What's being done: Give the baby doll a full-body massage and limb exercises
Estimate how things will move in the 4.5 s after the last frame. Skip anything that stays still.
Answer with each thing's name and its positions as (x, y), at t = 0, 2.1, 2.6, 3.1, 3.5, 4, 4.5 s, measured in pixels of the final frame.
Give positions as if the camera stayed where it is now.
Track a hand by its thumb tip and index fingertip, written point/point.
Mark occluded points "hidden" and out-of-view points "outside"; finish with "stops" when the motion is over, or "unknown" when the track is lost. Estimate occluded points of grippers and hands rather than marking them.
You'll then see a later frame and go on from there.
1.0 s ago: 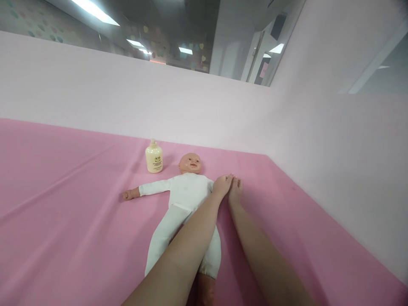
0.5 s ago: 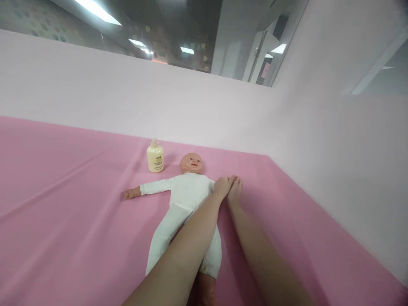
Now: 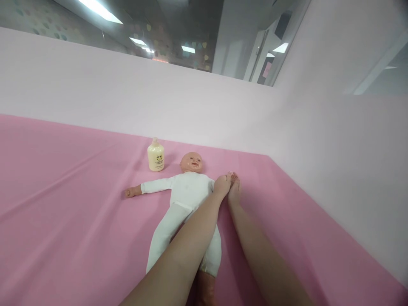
left hand: (231, 173)/(234, 181) (152, 179)/(147, 178) (170, 192)/(174, 183) (171, 197)/(177, 189) (172, 197)/(176, 187) stops
right hand: (238, 178)/(233, 174) (204, 186)/(213, 168) (170, 197)/(167, 179) (171, 196)/(165, 187) (171, 194)/(164, 185) (169, 195)/(163, 186) (173, 195)/(164, 185)

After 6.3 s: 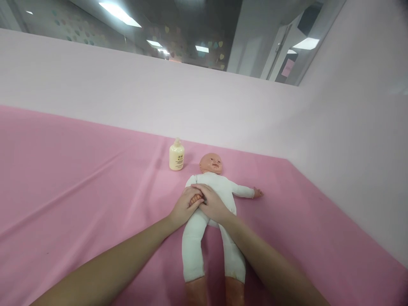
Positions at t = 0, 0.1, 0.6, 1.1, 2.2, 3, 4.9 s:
left hand: (202, 199)/(204, 197) (201, 199)/(205, 200) (200, 201)/(195, 180) (201, 201)/(199, 183) (198, 200)/(202, 196) (199, 201)/(203, 190) (176, 178)/(174, 169)
right hand: (202, 202)/(191, 186) (202, 203)/(191, 187) (199, 200)/(191, 187) (199, 196)/(193, 187) (195, 206)/(190, 204) (194, 205)/(189, 198) (194, 206)/(186, 198)

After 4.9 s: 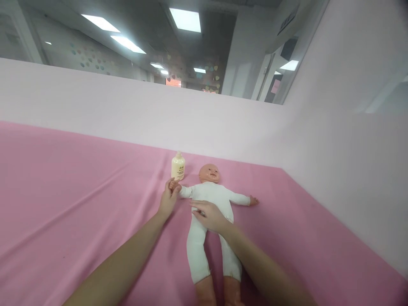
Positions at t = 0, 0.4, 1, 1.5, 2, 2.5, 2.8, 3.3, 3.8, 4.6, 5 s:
left hand: (177, 187)/(175, 178) (164, 189)/(164, 179) outside/(234, 286) (233, 299)/(236, 302) (235, 299)/(237, 294) (228, 293)/(233, 257) (225, 287)/(227, 255) (223, 299)/(228, 254) (226, 293)/(226, 246) (222, 266)/(222, 271) (228, 283)/(231, 288)
right hand: (194, 211)/(187, 203) (207, 247)/(184, 248) (212, 251)/(204, 241) (217, 254)/(207, 243) (215, 268)/(206, 249) (225, 273)/(218, 253) (225, 263)/(226, 265) (226, 265)/(225, 274) (228, 280)/(223, 280) (226, 277)/(224, 279) (210, 297)/(216, 291)

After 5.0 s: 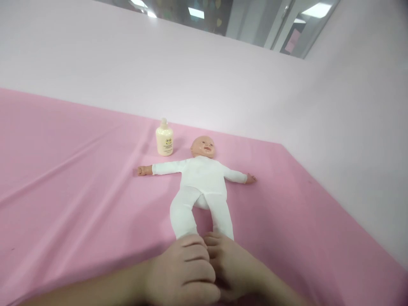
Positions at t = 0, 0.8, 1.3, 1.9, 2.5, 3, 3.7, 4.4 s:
left hand: (214, 294)/(218, 297) (210, 265)/(214, 249) (209, 285)/(204, 261) (205, 295)/(198, 275) (204, 287)/(204, 280) (203, 303)/(203, 283) outside/(216, 278) (205, 283)/(218, 270)
right hand: (193, 290)/(201, 281) (210, 268)/(210, 274) (207, 271)/(211, 273) (207, 267)/(215, 270) (209, 268)/(212, 267) (205, 257)/(206, 256) (190, 297)/(202, 265) (198, 268)/(198, 261)

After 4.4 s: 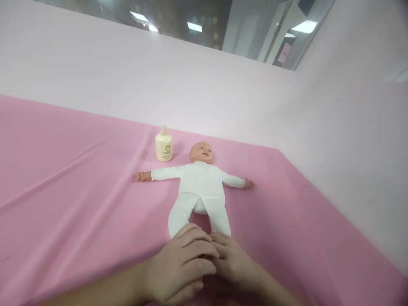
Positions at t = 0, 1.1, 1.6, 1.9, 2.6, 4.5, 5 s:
left hand: (205, 289)/(217, 276) (204, 290)/(223, 254) (201, 282)/(200, 285) (204, 305)/(191, 300) outside (216, 303)/(214, 297) (213, 288)/(221, 281)
right hand: (198, 275)/(198, 268) (202, 283)/(190, 262) (217, 246)/(215, 254) (204, 255)/(209, 260) (204, 269)/(217, 269) unknown

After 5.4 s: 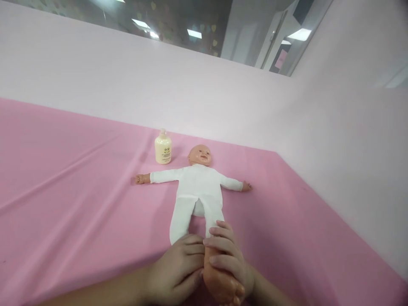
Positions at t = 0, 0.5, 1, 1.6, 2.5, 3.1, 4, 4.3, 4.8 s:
left hand: (209, 270)/(220, 275) (206, 269)/(202, 279) (208, 272)/(200, 282) (205, 270)/(204, 275) (210, 302)/(196, 283) (211, 286)/(202, 285) (204, 254)/(196, 274) (205, 258)/(201, 274) (208, 267)/(201, 282)
right hand: (225, 295)/(210, 263) (207, 265)/(208, 264) (203, 300)/(208, 262) (204, 290)/(210, 268) outside/(205, 280) (204, 294)/(205, 265) (197, 272)/(202, 246) (199, 272)/(208, 255) (211, 286)/(212, 269)

